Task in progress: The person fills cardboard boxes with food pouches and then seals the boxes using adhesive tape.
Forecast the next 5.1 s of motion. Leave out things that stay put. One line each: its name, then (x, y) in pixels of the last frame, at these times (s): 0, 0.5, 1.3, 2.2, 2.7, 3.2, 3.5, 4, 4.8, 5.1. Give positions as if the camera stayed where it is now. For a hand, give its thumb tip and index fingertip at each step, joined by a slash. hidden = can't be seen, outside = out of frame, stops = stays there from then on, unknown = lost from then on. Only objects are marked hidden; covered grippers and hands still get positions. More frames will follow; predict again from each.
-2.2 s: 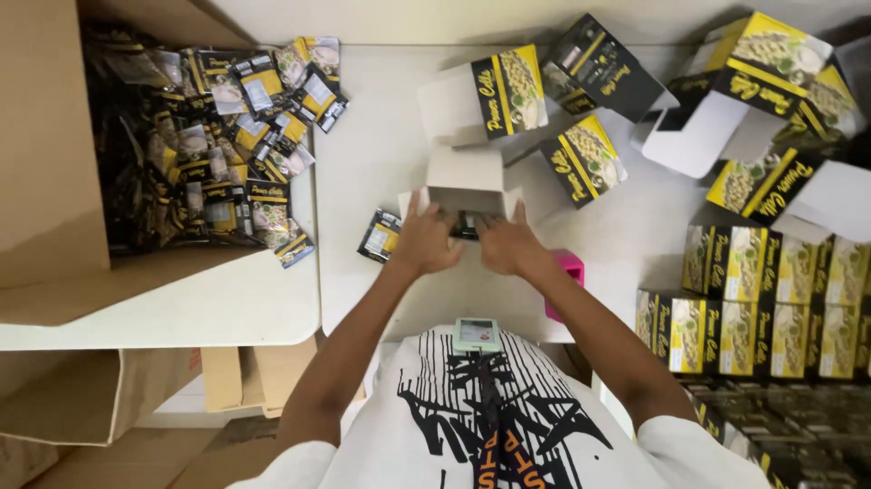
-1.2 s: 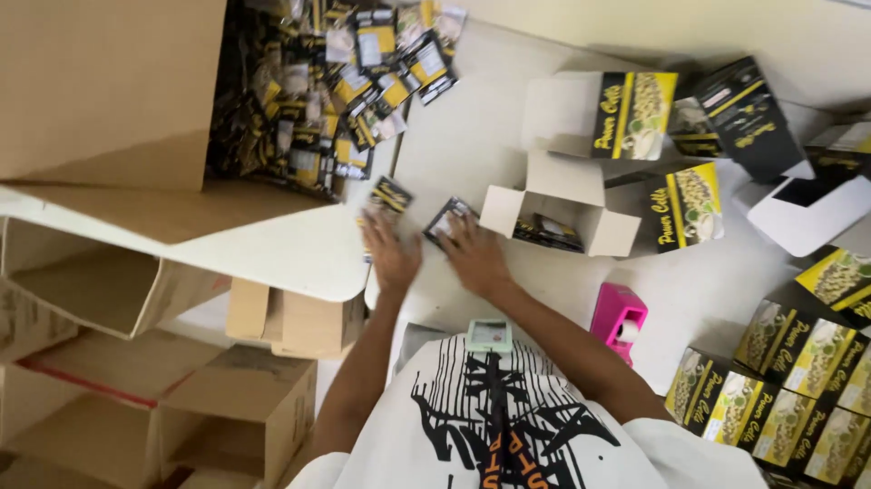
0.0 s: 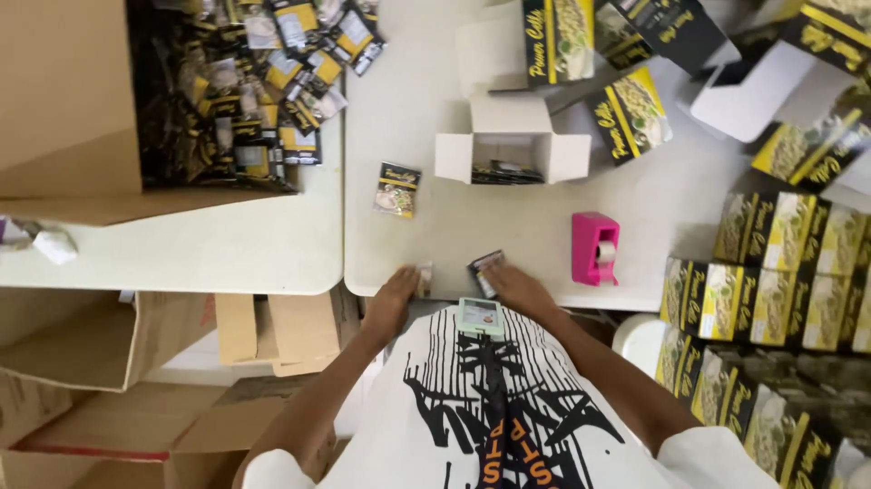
black and yellow Power Cells box: (510, 152) (510, 152) (496, 157) (495, 144) (517, 138) (515, 147) (515, 147) (515, 147) (515, 147) (504, 150)
black and yellow food pouch: (421, 278) (486, 156) hidden hidden hidden hidden hidden hidden hidden hidden
black and yellow food pouch: (487, 272) (517, 160) hidden hidden hidden hidden hidden hidden hidden hidden
black and yellow food pouch: hidden hidden hidden hidden hidden (415, 203) (426, 229) (458, 220) (505, 134) hidden
black and yellow food pouch: (357, 38) (357, 38) (357, 38) (357, 38) (378, 74) (453, 195) (489, 217) (520, 231) (540, 131) hidden
black and yellow food pouch: (288, 28) (288, 28) (288, 28) (288, 28) (308, 47) (338, 101) stops
left hand: (403, 297)/(420, 274) (482, 168)/(497, 149) (467, 178)/(477, 170) (349, 57)/(332, 23) (394, 93)/(380, 58) (421, 227)/(409, 198) (428, 253)/(441, 230) (468, 235)/(460, 203) (481, 151)/(494, 133) (499, 194)/(487, 146)
right hand: (501, 292)/(481, 269) (540, 176)/(527, 139) (521, 178)/(502, 166) (500, 169)/(473, 151) (514, 172)/(490, 144) (462, 215)/(459, 194) (487, 244)/(475, 234) (492, 261)/(510, 217) (562, 147)/(549, 117) (525, 194)/(510, 150)

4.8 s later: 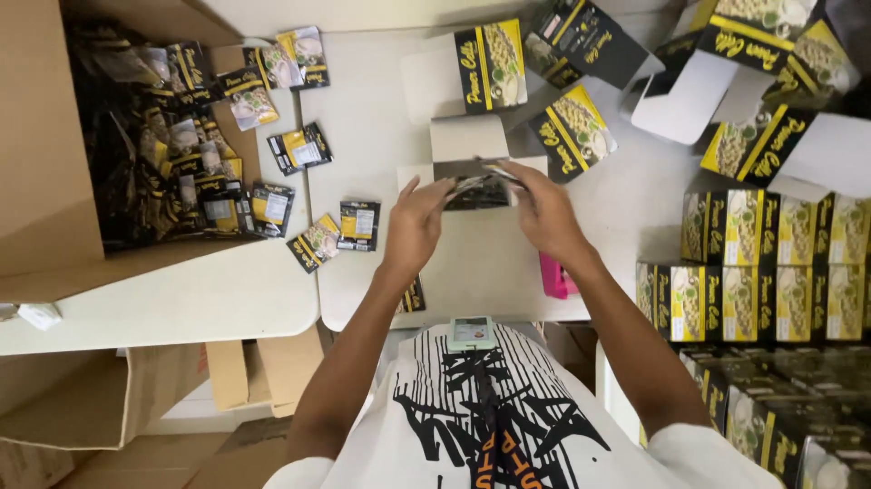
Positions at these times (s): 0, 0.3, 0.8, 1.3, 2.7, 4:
black and yellow Power Cells box: (472, 177) (469, 189) (468, 189) (464, 177) (464, 177) (473, 157)
black and yellow food pouch: (411, 293) (411, 293) (411, 293) (401, 286) (490, 176) hidden
black and yellow food pouch: (316, 243) (316, 243) (316, 243) (354, 273) (456, 182) hidden
left hand: (440, 200)/(451, 181) (469, 232)/(452, 184) (437, 233)/(421, 200) (371, 278)/(349, 257) (439, 198)/(451, 179) (341, 69)/(315, 36)
right hand: (521, 189)/(504, 162) (496, 228)/(477, 185) (473, 230)/(471, 181) (413, 302)/(404, 285) (512, 191)/(510, 174) (474, 189)/(451, 160)

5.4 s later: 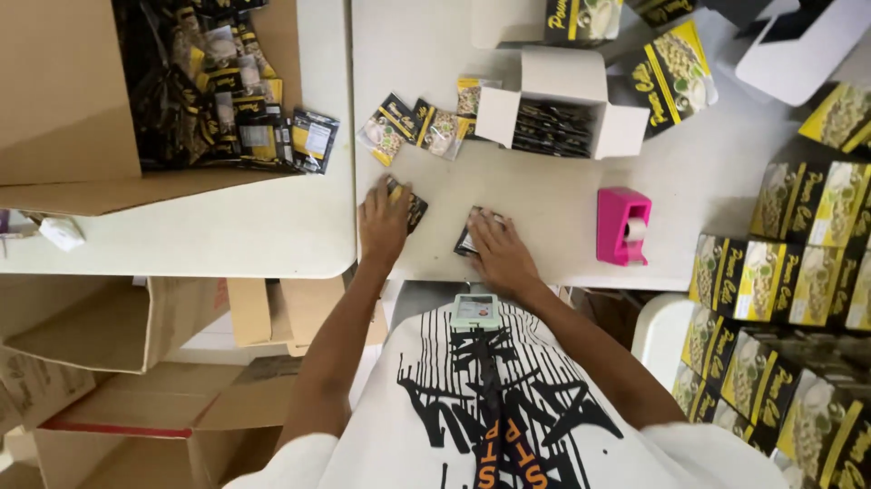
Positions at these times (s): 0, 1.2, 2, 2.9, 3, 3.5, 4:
black and yellow Power Cells box: (559, 120) (559, 120) (535, 93) (536, 101) (539, 105) (551, 117) (551, 117)
black and yellow food pouch: (478, 234) (553, 206) hidden hidden hidden hidden hidden
black and yellow food pouch: (403, 205) (443, 218) hidden hidden hidden hidden hidden
left hand: (403, 207)/(406, 183) (432, 213)/(432, 210) (509, 95)/(517, 92) (525, 144)/(528, 82) (531, 152)/(533, 89) (529, 176)/(519, 105) (431, 139)/(401, 97)
right hand: (467, 257)/(478, 218) (571, 212)/(560, 197) (562, 91)/(554, 86) (554, 132)/(539, 81) (553, 145)/(543, 90) (571, 173)/(576, 153) (577, 166)/(573, 160)

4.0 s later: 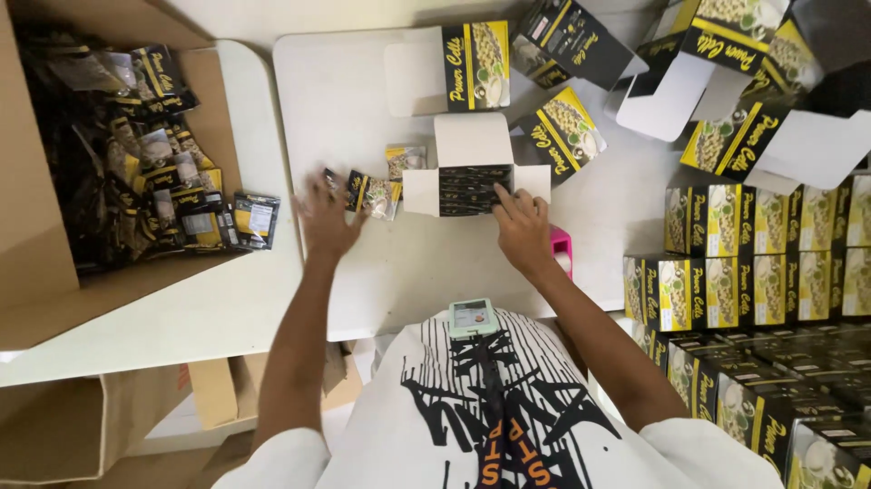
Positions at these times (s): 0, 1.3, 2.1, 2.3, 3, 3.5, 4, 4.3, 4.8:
black and yellow food pouch: (324, 193) (365, 267) (416, 223) (470, 162) (465, 171) hidden hidden hidden hidden
black and yellow food pouch: (374, 196) (412, 276) (453, 278) (489, 274) (505, 178) hidden hidden hidden hidden
black and yellow food pouch: (406, 163) (406, 163) (406, 163) (406, 163) (406, 163) (406, 163) (406, 163) (406, 163) (405, 186)
left hand: (369, 208)/(336, 173) (392, 289)/(365, 257) (422, 226)/(426, 218) (474, 166)/(473, 155) (455, 175)/(462, 167) (452, 173)/(457, 164) (454, 167)/(458, 165) (452, 171)/(453, 173) (400, 180)/(398, 166)
right hand: (504, 218)/(499, 212) (407, 253)/(414, 224) (463, 278)/(461, 268) (501, 276)/(502, 275) (538, 188)/(530, 172) (512, 169)/(501, 163) (490, 170)/(492, 174) (496, 173)/(492, 173) (521, 234)/(517, 224)

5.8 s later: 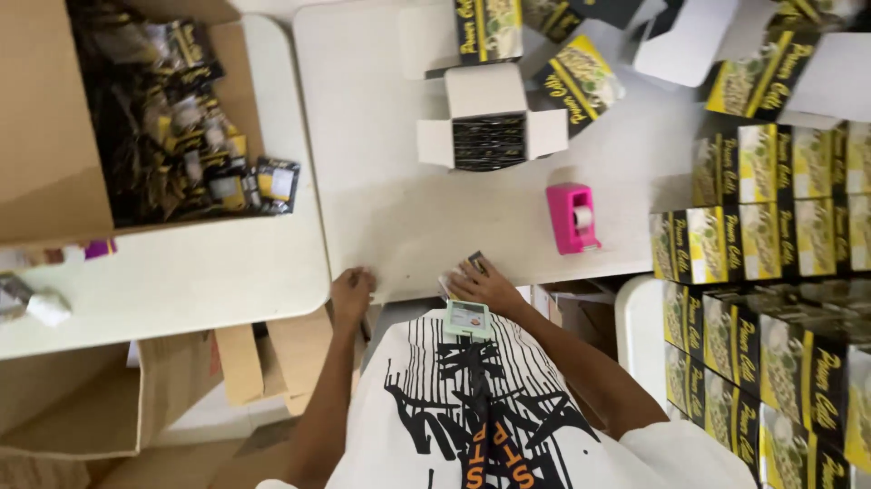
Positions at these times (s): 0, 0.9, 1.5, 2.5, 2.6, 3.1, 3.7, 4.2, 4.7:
black and yellow Power Cells box: (489, 133) (489, 133) (500, 138) (488, 194) (473, 216) (469, 222) (464, 208) (499, 189) (507, 185)
black and yellow food pouch: (465, 274) (504, 144) (502, 145) hidden hidden hidden hidden hidden hidden
left hand: (366, 269)/(369, 271) (439, 194)/(425, 186) (480, 129)/(459, 110) (477, 218)/(484, 169) (464, 240)/(475, 198) (461, 252)/(473, 231) (456, 238)/(473, 224) (492, 207)/(498, 182) (597, 190)/(636, 180)
right hand: (463, 295)/(448, 281) (473, 178)/(490, 130) (552, 138)/(591, 113) (499, 198)/(493, 163) (496, 225)/(487, 190) (486, 247)/(476, 213) (475, 227)/(477, 188) (504, 219)/(518, 165) (615, 230)/(615, 236)

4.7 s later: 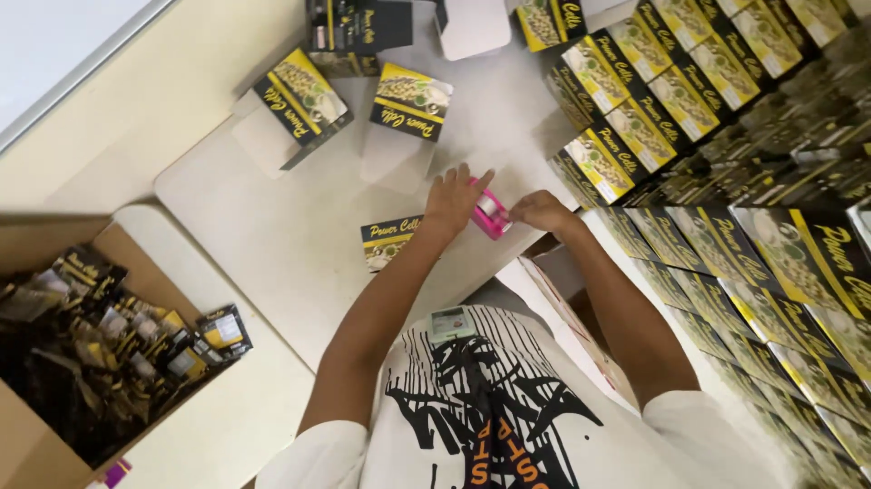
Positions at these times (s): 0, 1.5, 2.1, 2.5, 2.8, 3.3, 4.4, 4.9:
black and yellow Power Cells box: (393, 243) (405, 250) (403, 251) (399, 251) (402, 249) (407, 246) (382, 259) (438, 150)
left hand: (466, 196)/(489, 168) (411, 297)/(419, 257) (408, 279)/(385, 250) (405, 279)/(411, 263) (406, 277)/(411, 261) (409, 280)/(406, 260) (376, 320)/(315, 299) (343, 307)/(298, 309)
right hand: (507, 214)/(513, 215) (503, 248)/(503, 249) (416, 278)/(421, 281) (413, 279)/(414, 281) (415, 276)/(417, 279) (414, 277)/(421, 279) (391, 263)/(360, 245) (454, 188)/(458, 128)

